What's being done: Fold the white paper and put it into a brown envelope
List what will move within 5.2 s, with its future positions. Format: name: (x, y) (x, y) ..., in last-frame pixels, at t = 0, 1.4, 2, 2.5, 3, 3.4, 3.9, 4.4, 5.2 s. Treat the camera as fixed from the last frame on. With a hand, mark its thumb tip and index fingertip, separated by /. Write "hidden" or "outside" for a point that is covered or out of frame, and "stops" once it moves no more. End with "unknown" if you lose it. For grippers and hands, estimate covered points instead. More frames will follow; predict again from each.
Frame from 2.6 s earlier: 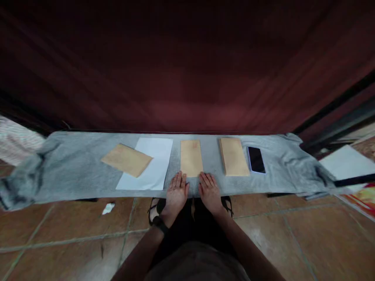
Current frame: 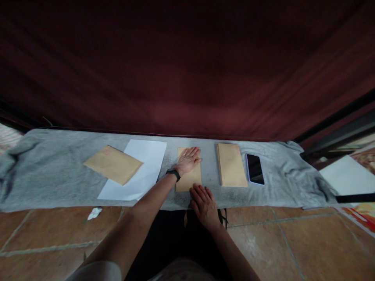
left hand: (200, 160)/(202, 152) (193, 205)/(197, 188) (189, 209)/(191, 193) (195, 206)/(196, 191) (195, 206)/(196, 191) (193, 201)/(195, 190) (198, 176)/(199, 165) (200, 171)/(200, 160) (196, 174)/(194, 162)
right hand: (194, 202)/(190, 190) (199, 203)/(192, 193) (201, 202)/(198, 190) (194, 178)/(190, 168) (193, 169)/(194, 159) (198, 196)/(193, 184) (200, 202)/(194, 191) stops

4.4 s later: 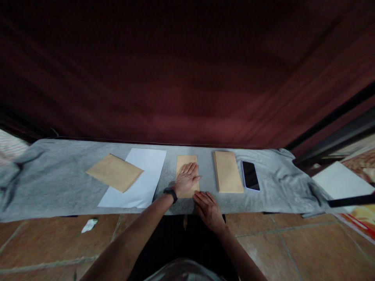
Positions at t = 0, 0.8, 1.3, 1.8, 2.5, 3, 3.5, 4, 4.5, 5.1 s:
left hand: (198, 178)/(199, 167) (195, 181)/(193, 170) (190, 216)/(193, 199) (190, 219)/(192, 199) (188, 219)/(188, 201) (188, 212)/(186, 199) (191, 195)/(193, 191) (182, 189)/(181, 194) (183, 198)/(186, 206) (192, 178)/(193, 169)
right hand: (198, 207)/(192, 197) (198, 207)/(193, 198) (198, 209)/(195, 197) (194, 213)/(192, 200) (196, 212)/(194, 199) (201, 205)/(199, 195) (201, 192)/(196, 187) (201, 194)/(199, 185) (191, 211)/(189, 198) (189, 211)/(187, 198)

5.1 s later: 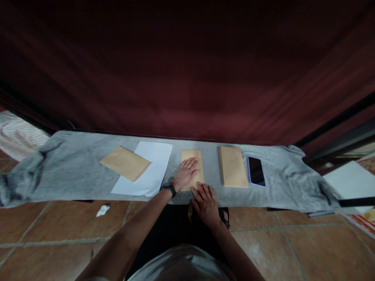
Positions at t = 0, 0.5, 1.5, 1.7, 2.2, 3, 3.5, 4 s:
left hand: (197, 171)/(198, 163) (200, 174)/(202, 165) (195, 205)/(194, 187) (194, 205)/(195, 188) (191, 204)/(192, 188) (196, 210)/(194, 192) (196, 199)/(192, 183) (199, 174)/(198, 164)
right hand: (193, 202)/(192, 189) (193, 202)/(192, 190) (198, 200)/(198, 187) (202, 200)/(201, 187) (194, 203)/(194, 190) (200, 202)/(199, 190) stops

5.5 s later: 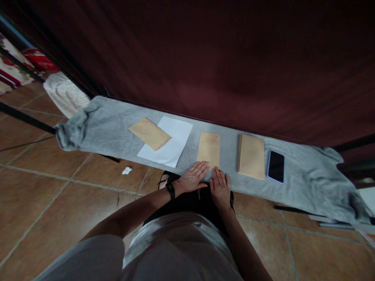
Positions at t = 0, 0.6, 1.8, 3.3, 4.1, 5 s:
brown envelope: (209, 151) (209, 151) (258, 150) (253, 157) stops
white paper sheet: (167, 141) (167, 141) (167, 141) (204, 151) (202, 153) (205, 145)
left hand: (208, 186)/(210, 169) (202, 181)/(203, 166) (210, 167)/(211, 166) (203, 179)/(210, 174) (177, 173)/(185, 166) (189, 141)/(189, 143)
right hand: (212, 181)/(213, 171) (210, 180)/(212, 169) (254, 170)/(253, 176) (216, 177)/(209, 167) (218, 181)/(211, 171) (228, 147)/(226, 156)

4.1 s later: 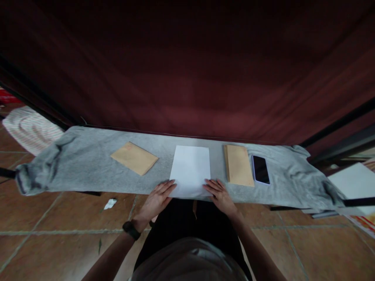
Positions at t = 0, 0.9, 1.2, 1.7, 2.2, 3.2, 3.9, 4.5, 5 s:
white paper sheet: (191, 170) (193, 162) (192, 168) (192, 165) stops
left hand: (169, 196)/(176, 187) (176, 161)/(177, 162) (176, 185)/(177, 183) (177, 167)/(178, 170) (176, 160)/(174, 163) stops
right hand: (211, 196)/(203, 187) (214, 161)/(214, 169) (211, 179)/(214, 188) (208, 164)/(208, 170) (206, 157)/(208, 159) (207, 157)/(209, 159) (205, 159)/(201, 157) (195, 163)/(198, 156) (195, 163)/(198, 155)

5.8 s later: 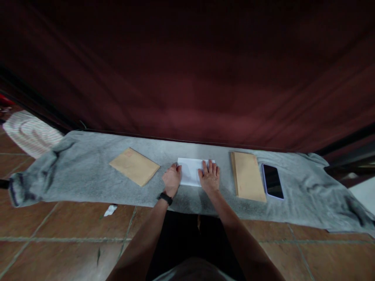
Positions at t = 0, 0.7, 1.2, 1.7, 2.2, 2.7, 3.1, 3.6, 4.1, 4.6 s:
left hand: (179, 167)/(176, 169) (179, 167)/(175, 167) (201, 171)/(198, 163) (192, 172)/(193, 163) (195, 171)/(192, 162) (196, 177)/(194, 165) (199, 193)/(201, 181) (192, 194)/(197, 184) (189, 194)/(189, 181) (208, 174)/(209, 165)
right hand: (200, 171)/(204, 162) (200, 171)/(204, 162) (202, 171)/(204, 162) (194, 170)/(194, 162) (202, 169)/(205, 161) (205, 169)/(208, 160) (205, 169)/(208, 160) (192, 191)/(195, 179) (208, 195)/(212, 181) (208, 194)/(210, 181)

